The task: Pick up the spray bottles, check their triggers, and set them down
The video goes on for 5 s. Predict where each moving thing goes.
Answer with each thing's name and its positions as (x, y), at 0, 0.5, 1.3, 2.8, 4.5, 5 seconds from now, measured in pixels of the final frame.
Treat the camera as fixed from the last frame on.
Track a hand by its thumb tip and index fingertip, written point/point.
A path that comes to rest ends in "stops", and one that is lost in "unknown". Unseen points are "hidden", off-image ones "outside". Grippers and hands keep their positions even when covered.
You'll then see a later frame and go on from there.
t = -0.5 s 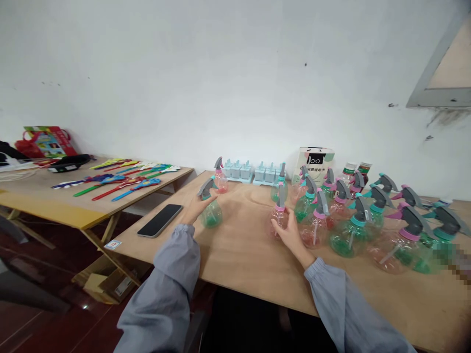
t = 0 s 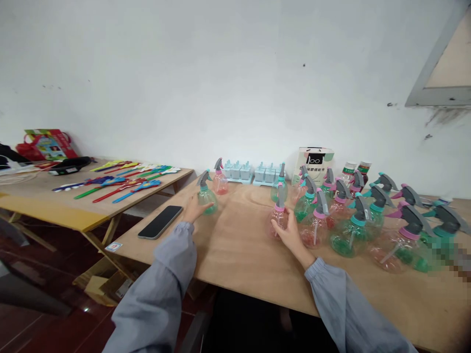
pink spray bottle: (279, 217) (278, 217) (252, 231) (248, 244) hidden (191, 210)
green spray bottle: (278, 187) (278, 187) (279, 188) (279, 221) stops
left hand: (215, 202)/(204, 196) (214, 189)/(202, 185) (260, 216)/(260, 200) (245, 218)/(249, 213) unknown
right hand: (273, 220)/(281, 207) (272, 220)/(280, 208) (273, 194)/(283, 189) (273, 227)/(287, 213) stops

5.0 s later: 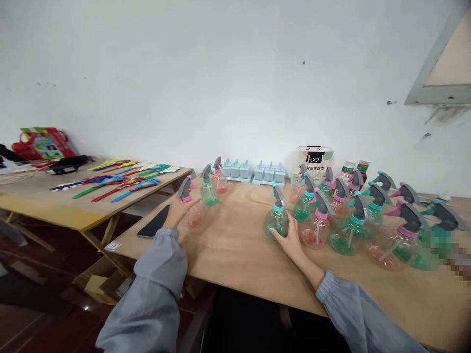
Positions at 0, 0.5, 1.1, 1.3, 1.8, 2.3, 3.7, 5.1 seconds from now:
pink spray bottle: (191, 209) (193, 201) stops
green spray bottle: (277, 220) (276, 220) (269, 225) (271, 226) (259, 234) (253, 242) (258, 243) hidden
pink spray bottle: (316, 227) (316, 227) (316, 227) (316, 227) (319, 225) (294, 224) stops
left hand: (199, 199)/(191, 194) (202, 204)/(191, 193) (268, 227)/(255, 200) (275, 215)/(264, 197) (262, 211)/(259, 202) (248, 210)/(252, 209) (255, 211)/(259, 209) unknown
right hand: (271, 227)/(284, 211) (270, 227)/(283, 211) (262, 237)/(275, 218) (262, 241)/(273, 218) (310, 227)/(334, 212) (287, 225)/(299, 209) (288, 225)/(300, 210) (287, 226)/(302, 212)

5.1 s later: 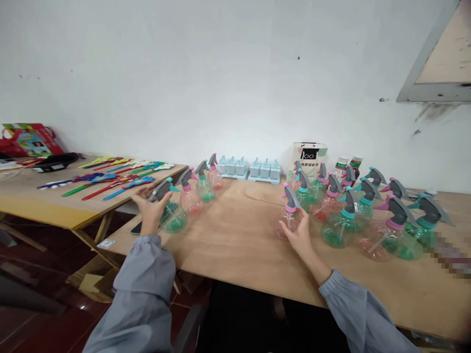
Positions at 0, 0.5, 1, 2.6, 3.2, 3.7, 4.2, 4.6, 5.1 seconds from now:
pink spray bottle: (288, 220) (278, 224) (262, 225) (253, 233) (251, 232) (246, 228) (235, 214) (232, 212) (232, 179)
green spray bottle: (302, 195) (302, 195) (302, 199) (295, 221) stops
right hand: (281, 221)/(297, 208) (275, 231)/(287, 208) (293, 204)/(308, 192) (289, 215)/(296, 215) stops

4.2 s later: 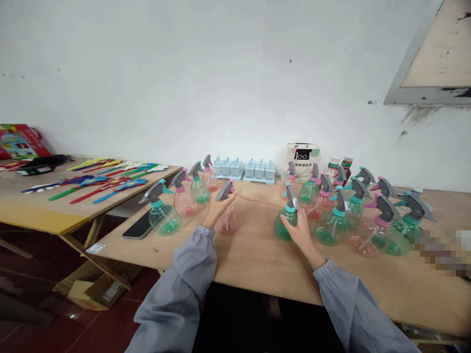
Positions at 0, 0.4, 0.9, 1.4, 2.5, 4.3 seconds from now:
pink spray bottle: (227, 215) (226, 213) (226, 180) stops
green spray bottle: (286, 221) (287, 220) (286, 220) (284, 220) (265, 225) (257, 232)
pink spray bottle: (289, 178) (289, 178) (289, 178) (289, 178) (290, 182) (288, 217)
left hand: (237, 192)/(233, 191) (231, 217)/(220, 204) (231, 183)/(223, 178) (230, 180)/(232, 179) (274, 212)/(267, 192) (249, 203)/(252, 199)
right hand: (283, 215)/(289, 215) (283, 215)/(289, 216) (283, 215)/(288, 214) (280, 216)/(285, 213) (282, 183)/(296, 179) (279, 224)/(293, 209)

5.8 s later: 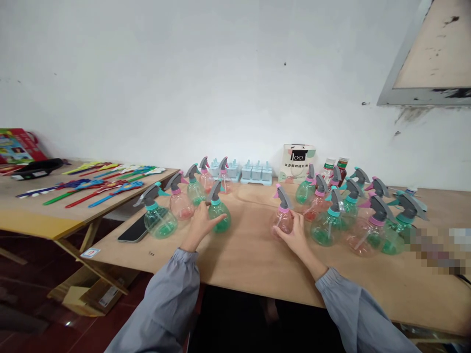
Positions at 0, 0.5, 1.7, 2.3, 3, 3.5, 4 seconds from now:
green spray bottle: (218, 214) (215, 192) stops
pink spray bottle: (283, 218) (282, 217) (250, 229) (251, 235) (252, 237) (252, 238) (232, 229)
green spray bottle: (327, 224) (327, 224) (327, 224) (292, 223) stops
left hand: (223, 213)/(211, 203) (221, 192)/(209, 181) (263, 213)/(257, 200) (249, 211)/(248, 208) unknown
right hand: (275, 225)/(287, 210) (274, 226)/(287, 210) (332, 215)/(354, 206) (288, 217)/(292, 211) stops

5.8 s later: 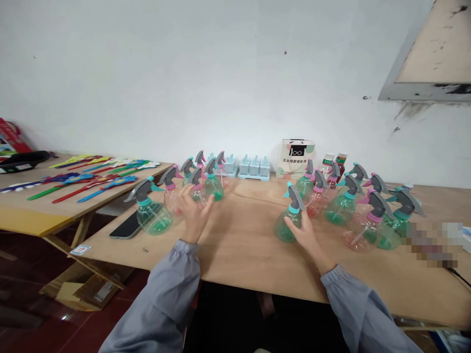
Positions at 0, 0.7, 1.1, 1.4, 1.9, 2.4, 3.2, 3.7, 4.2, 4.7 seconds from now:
green spray bottle: (289, 222) (254, 229) (250, 230) (249, 231) (243, 234) (243, 231) (205, 224) (183, 220) (183, 217) (181, 210)
pink spray bottle: (315, 199) (314, 200) (300, 212) (290, 221) (284, 222) stops
left hand: (215, 195)/(198, 185) (263, 207)/(263, 200) (251, 208)/(256, 196) (248, 208)/(256, 198) (245, 210)/(249, 207) (239, 204)/(243, 202) unknown
right hand: (285, 217)/(289, 208) (316, 193)/(330, 185) unknown

